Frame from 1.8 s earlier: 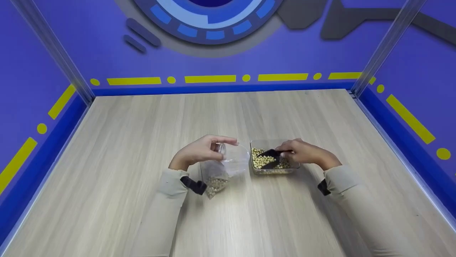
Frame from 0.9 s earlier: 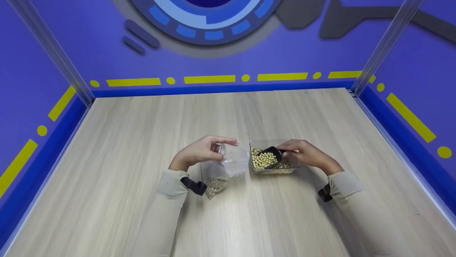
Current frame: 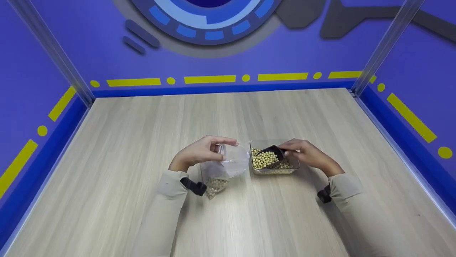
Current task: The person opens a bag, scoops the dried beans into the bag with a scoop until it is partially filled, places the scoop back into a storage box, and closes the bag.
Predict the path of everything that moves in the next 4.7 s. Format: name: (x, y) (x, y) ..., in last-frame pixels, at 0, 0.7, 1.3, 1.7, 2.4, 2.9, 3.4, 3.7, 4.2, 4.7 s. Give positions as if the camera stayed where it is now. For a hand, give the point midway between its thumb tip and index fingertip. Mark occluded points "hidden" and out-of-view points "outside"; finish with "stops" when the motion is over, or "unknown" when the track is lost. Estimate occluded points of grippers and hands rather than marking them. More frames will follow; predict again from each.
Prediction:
black plastic scoop: (272, 156) (273, 155) (274, 152) (273, 147) (269, 142) (263, 142) (259, 144) stops
right hand: (283, 154) (286, 154) (286, 151) (286, 146) (281, 141) (276, 141) (272, 141) stops

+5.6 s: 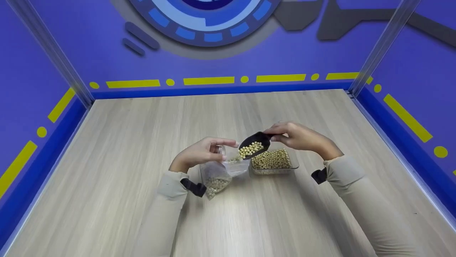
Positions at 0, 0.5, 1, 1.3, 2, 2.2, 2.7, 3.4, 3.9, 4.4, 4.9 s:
black plastic scoop: (257, 143) (257, 143) (258, 143) (258, 142) (265, 139) (270, 138) (281, 141) (288, 148) (287, 154) stops
right hand: (269, 140) (269, 139) (270, 139) (271, 138) (278, 135) (283, 135) (293, 137) (297, 145) (296, 152) stops

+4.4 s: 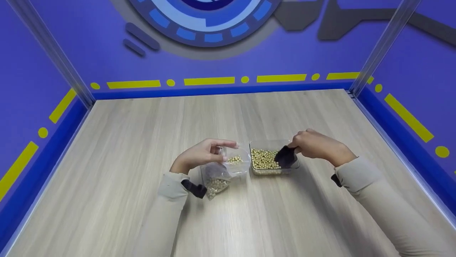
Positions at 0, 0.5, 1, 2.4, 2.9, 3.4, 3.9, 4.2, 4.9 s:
black plastic scoop: (286, 156) (285, 156) (280, 156) (272, 158) stops
right hand: (295, 154) (294, 151) (290, 153) (282, 157) (282, 157) (280, 158) (281, 156) stops

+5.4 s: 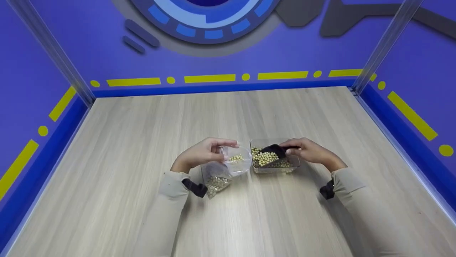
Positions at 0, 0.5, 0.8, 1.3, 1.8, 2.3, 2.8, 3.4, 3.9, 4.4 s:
black plastic scoop: (273, 154) (275, 153) (275, 151) (274, 145) (269, 141) (263, 143) stops
right hand: (284, 152) (286, 152) (287, 150) (287, 144) (283, 139) (276, 140) stops

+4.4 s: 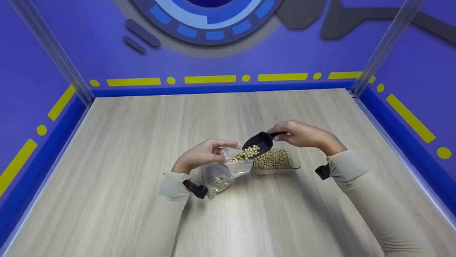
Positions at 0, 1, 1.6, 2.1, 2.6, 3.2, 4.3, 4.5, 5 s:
clear plastic zip bag: (224, 171) (225, 171) (225, 171) (226, 172) (226, 171) (225, 171) (224, 170) (225, 168) (231, 163)
black plastic scoop: (260, 143) (266, 143) (274, 149) (272, 153) (271, 155) stops
left hand: (235, 155) (235, 155) (235, 157) (232, 158) (232, 152) (230, 150) (226, 150) (224, 148) (224, 145)
right hand: (273, 141) (280, 139) (287, 146) (284, 151) (282, 153) (273, 148) (256, 164) (256, 160) (260, 150)

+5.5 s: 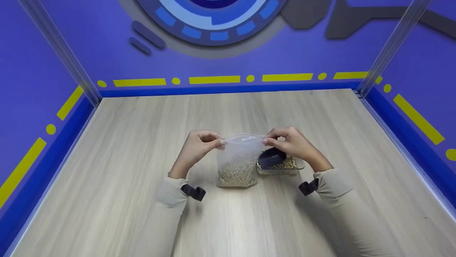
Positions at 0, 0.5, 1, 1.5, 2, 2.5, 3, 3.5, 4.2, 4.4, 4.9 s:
right hand: (267, 145) (263, 142) (263, 142) (261, 143) (260, 144) (259, 144) (256, 146) (255, 146) (251, 146) stops

